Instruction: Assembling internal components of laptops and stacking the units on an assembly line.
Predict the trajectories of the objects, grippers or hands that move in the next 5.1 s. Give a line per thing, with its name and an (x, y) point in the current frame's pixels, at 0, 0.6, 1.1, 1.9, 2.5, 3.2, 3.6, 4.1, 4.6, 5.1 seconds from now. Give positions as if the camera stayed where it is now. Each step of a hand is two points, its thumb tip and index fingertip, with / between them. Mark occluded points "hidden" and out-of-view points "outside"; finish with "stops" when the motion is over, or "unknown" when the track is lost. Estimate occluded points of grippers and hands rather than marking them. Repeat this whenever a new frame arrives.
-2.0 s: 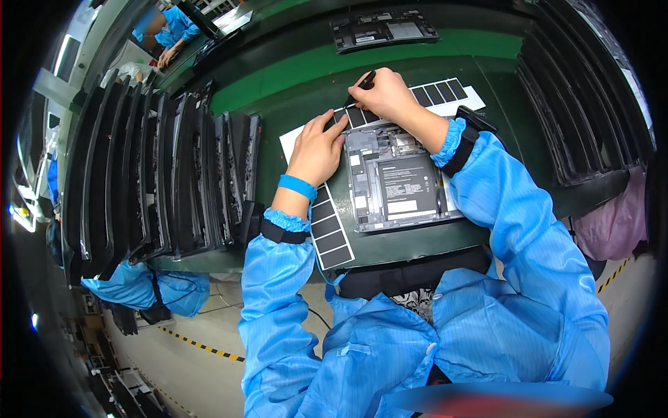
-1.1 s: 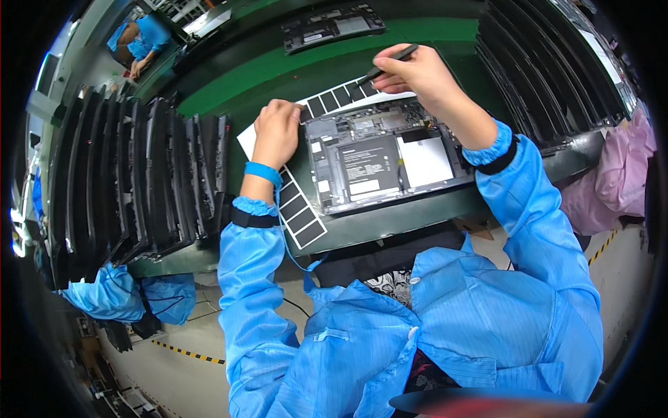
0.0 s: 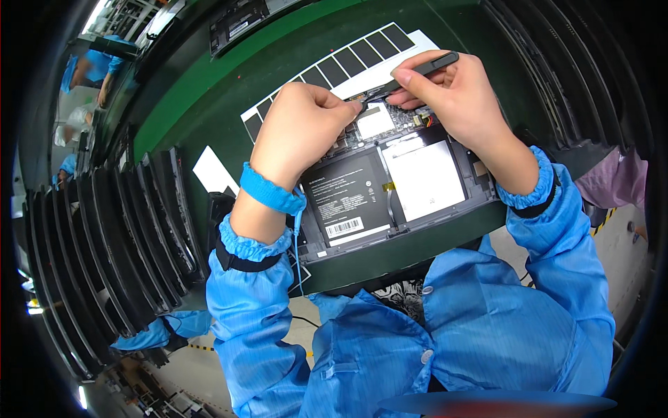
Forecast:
black tweezers: (415, 73) (411, 74) (407, 76) (424, 57) (228, 150) (230, 152) (358, 77) (361, 98) (363, 94) (246, 139)
left hand: (355, 106)/(342, 124) (356, 106)/(341, 120) (354, 108)/(335, 122) (275, 132)/(274, 145) (287, 214)/(232, 188) (292, 215)/(232, 185) (273, 193)/(262, 178) (326, 204)/(317, 174) (360, 196)/(329, 147) (251, 200)/(220, 187)
right hand: (397, 74)/(395, 74) (392, 76)/(391, 79) (390, 79)/(387, 79) (403, 53)/(396, 53) (222, 166)/(230, 154) (219, 164)/(220, 155) (336, 78)/(333, 78) (341, 102)/(336, 99) (346, 96)/(341, 94) (234, 151)/(245, 138)

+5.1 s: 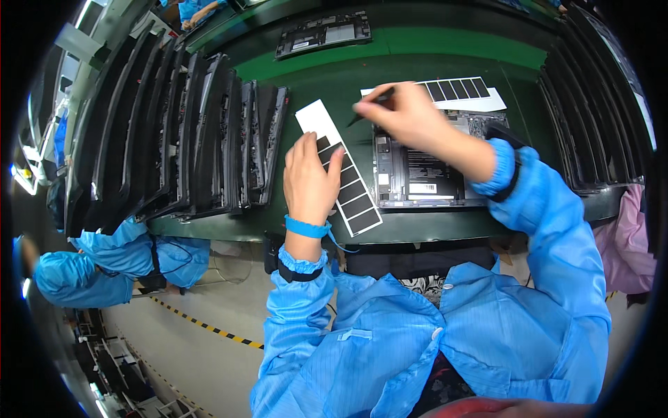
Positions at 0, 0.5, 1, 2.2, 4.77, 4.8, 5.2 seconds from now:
black tweezers: (374, 103) (344, 112) (490, 94) (512, 122) hidden hidden hidden
open laptop chassis: (323, 34) (323, 34) (323, 34) (323, 34) (293, 39) (291, 38) (298, 23)
left hand: (346, 152)/(322, 132) (347, 164)/(317, 139) (381, 146)/(367, 130) (488, 191)/(492, 168) (377, 187)/(356, 161) (378, 188)/(356, 162) (333, 187)/(320, 165)
right hand: (365, 106)/(369, 104) (334, 118)/(337, 116) (478, 90)/(472, 89) (506, 116)/(500, 117) (319, 27)/(321, 21) (320, 24)/(322, 18) (378, 3)/outside

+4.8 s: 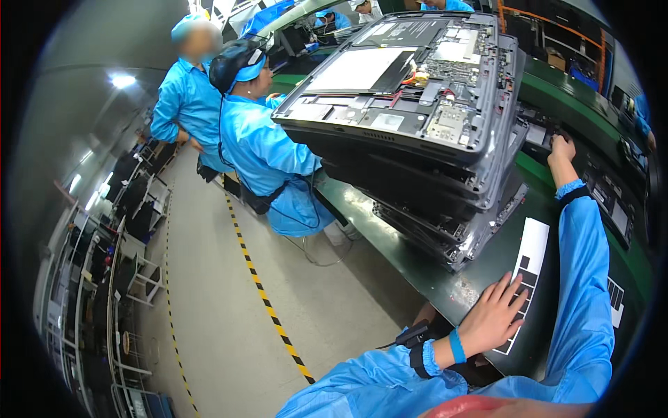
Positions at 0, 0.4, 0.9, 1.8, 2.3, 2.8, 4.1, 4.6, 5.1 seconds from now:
black tweezers: hidden hidden (591, 378) (589, 244) (584, 245) (584, 245) (605, 322) stops
open laptop chassis: (534, 132) (578, 153) (562, 335) (554, 349) stops
left hand: (519, 320)/(524, 289) (506, 300)/(515, 278) (517, 342)/(516, 302) (560, 271)/(561, 250) (562, 272)/(561, 252) (561, 272)/(561, 252) (576, 311)/(568, 308) (577, 314)/(572, 312) (575, 311)/(561, 310)
right hand: (554, 135)/(558, 130) (616, 178)/(621, 174) (589, 365)/(598, 355) (584, 240)/(581, 243) (581, 242)/(579, 243) (580, 241)/(579, 242) (603, 316)/(598, 312) (604, 318)/(599, 313) (598, 317)/(595, 315)

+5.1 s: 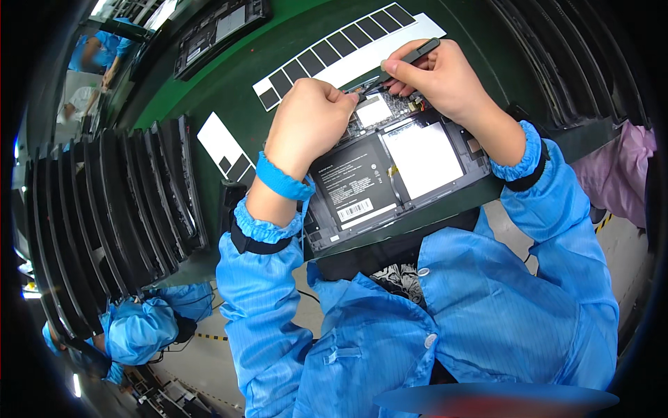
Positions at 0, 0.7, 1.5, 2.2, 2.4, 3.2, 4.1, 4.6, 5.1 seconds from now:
black tweezers: (405, 61) (402, 65) (411, 45) (234, 121) (244, 112) (238, 117) (359, 83) (358, 84) (347, 64)
left hand: (355, 98)/(340, 118) (354, 100)/(336, 112) (299, 112)/(292, 122) (270, 173)/(229, 162) (271, 172)/(232, 158) (273, 171)/(235, 155) (349, 190)/(331, 152) (364, 176)/(331, 139) (358, 167)/(318, 131)
right hand: (386, 66)/(385, 66) (383, 69)/(385, 73) (395, 40)/(391, 47) (226, 137)/(239, 127) (232, 124)/(243, 114) (226, 130)/(230, 127) (340, 89)/(337, 89) (340, 89)/(339, 89) (322, 69)/(322, 68)

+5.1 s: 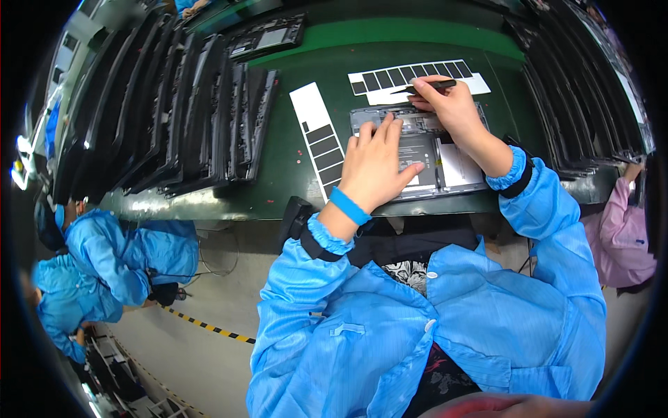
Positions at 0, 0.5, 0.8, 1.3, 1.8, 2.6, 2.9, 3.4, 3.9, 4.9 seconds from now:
black tweezers: (428, 87) (327, 94) (329, 95) (495, 94) (490, 108) (491, 110) (488, 112) (487, 111) (497, 106) (526, 148)
open laptop chassis: (423, 152) (423, 152) (423, 152) (423, 152) (423, 152) (423, 152) (423, 152) (423, 152) (423, 152) (407, 71)
left hand: (412, 159)/(392, 123) (328, 141)/(303, 112) (330, 140)/(302, 111) (428, 146)/(418, 107) (468, 179)/(470, 159) (466, 178)/(468, 162) (466, 178)/(468, 161) (463, 174)/(467, 158) (463, 170)/(466, 133) (342, 50)/(342, 44)
right hand: (412, 82)/(408, 84) (315, 100)/(325, 102) (319, 96)/(324, 99) (483, 86)/(477, 87) (480, 104)/(474, 106) (482, 104)/(475, 107) (479, 104)/(474, 108) (478, 104)/(474, 108) (482, 97)/(475, 97) (522, 137)/(514, 121)

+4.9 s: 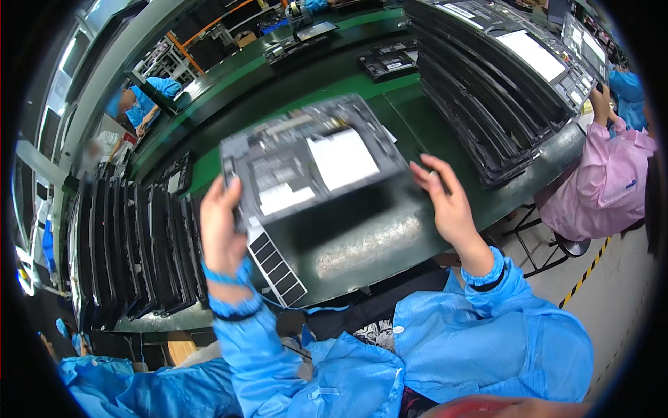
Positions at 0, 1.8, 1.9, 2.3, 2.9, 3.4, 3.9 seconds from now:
black tweezers: (440, 182) (497, 398) (489, 387) (403, 280) (297, 151) (290, 157) (292, 161)
open laptop chassis: (175, 176) (295, 203) (310, 224) (331, 228) (341, 230) stops
left hand: (239, 178)/(242, 167) (234, 250)/(242, 240) (261, 257)/(270, 246) (302, 252)/(302, 250) (284, 197)/(279, 189) (289, 202)/(287, 189) (290, 201)/(287, 189)
right hand: (431, 175)/(420, 161) (481, 380)/(463, 376) (438, 392)/(411, 390) (395, 410)/outside (278, 157)/(276, 153) (279, 166)/(286, 169) (283, 169)/(287, 169)

